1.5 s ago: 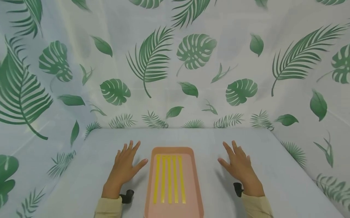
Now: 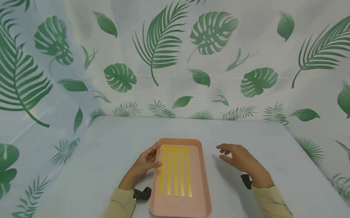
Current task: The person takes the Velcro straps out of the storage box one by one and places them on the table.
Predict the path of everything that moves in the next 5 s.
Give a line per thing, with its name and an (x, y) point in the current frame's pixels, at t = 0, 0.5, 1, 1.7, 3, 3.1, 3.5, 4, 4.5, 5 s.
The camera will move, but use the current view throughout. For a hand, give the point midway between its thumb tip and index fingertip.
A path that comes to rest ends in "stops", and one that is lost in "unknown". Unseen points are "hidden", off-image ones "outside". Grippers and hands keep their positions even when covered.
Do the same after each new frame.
yellow Velcro strap: (162, 170) (162, 170) (162, 170) (162, 170) (162, 170) (162, 170) (162, 170) (163, 169) (160, 171) (161, 157)
right hand: (224, 153) (220, 146) (210, 146) (192, 144) (172, 151) (171, 151) (168, 158) (168, 159) (169, 157) (172, 150)

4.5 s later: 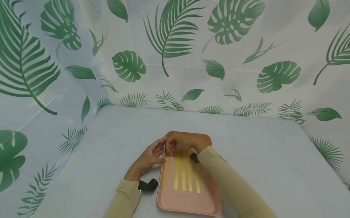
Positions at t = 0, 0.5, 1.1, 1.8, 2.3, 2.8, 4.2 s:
yellow Velcro strap: (167, 165) (169, 152) (177, 140) (193, 137) (207, 138) (220, 141) (227, 165)
right hand: (177, 153) (181, 146) (187, 140) (202, 139) (215, 140) (226, 144) (232, 163)

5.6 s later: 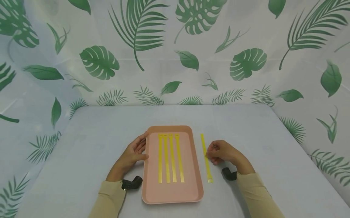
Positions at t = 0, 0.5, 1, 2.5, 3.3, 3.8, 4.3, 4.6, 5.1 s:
right hand: (213, 154) (212, 147) (210, 142) (189, 134) (177, 135) (173, 138) (169, 141) (167, 143) (164, 147)

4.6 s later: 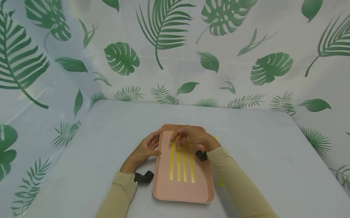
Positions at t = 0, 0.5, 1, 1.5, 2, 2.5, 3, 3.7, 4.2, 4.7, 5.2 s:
yellow Velcro strap: (172, 156) (172, 156) (172, 156) (171, 156) (168, 154) (166, 138) (172, 135) (179, 133) (185, 134) (192, 135) (198, 137)
right hand: (181, 143) (178, 146) (177, 148) (178, 149) (176, 145) (175, 140) (179, 137) (186, 137) (191, 136) (197, 135) (204, 135)

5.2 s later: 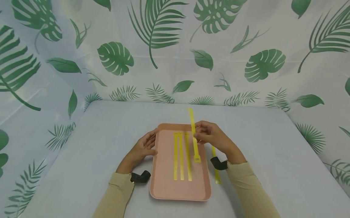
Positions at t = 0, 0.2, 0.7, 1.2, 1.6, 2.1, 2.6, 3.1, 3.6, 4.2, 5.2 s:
yellow Velcro strap: (194, 136) (196, 136) (203, 138) (212, 140) (218, 142) (223, 147) (226, 154) (226, 157) stops
right hand: (200, 133) (202, 133) (208, 134) (217, 136) (224, 138) (228, 143) (230, 149) (229, 153) (231, 155) (230, 147) (218, 140)

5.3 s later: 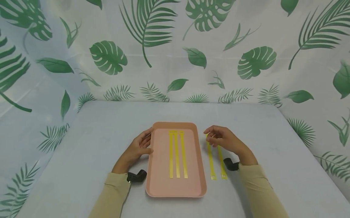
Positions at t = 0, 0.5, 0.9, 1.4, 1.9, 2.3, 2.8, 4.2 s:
right hand: (212, 137) (205, 134) (200, 133) (192, 135) (186, 136) (180, 137) (177, 140) (175, 144)

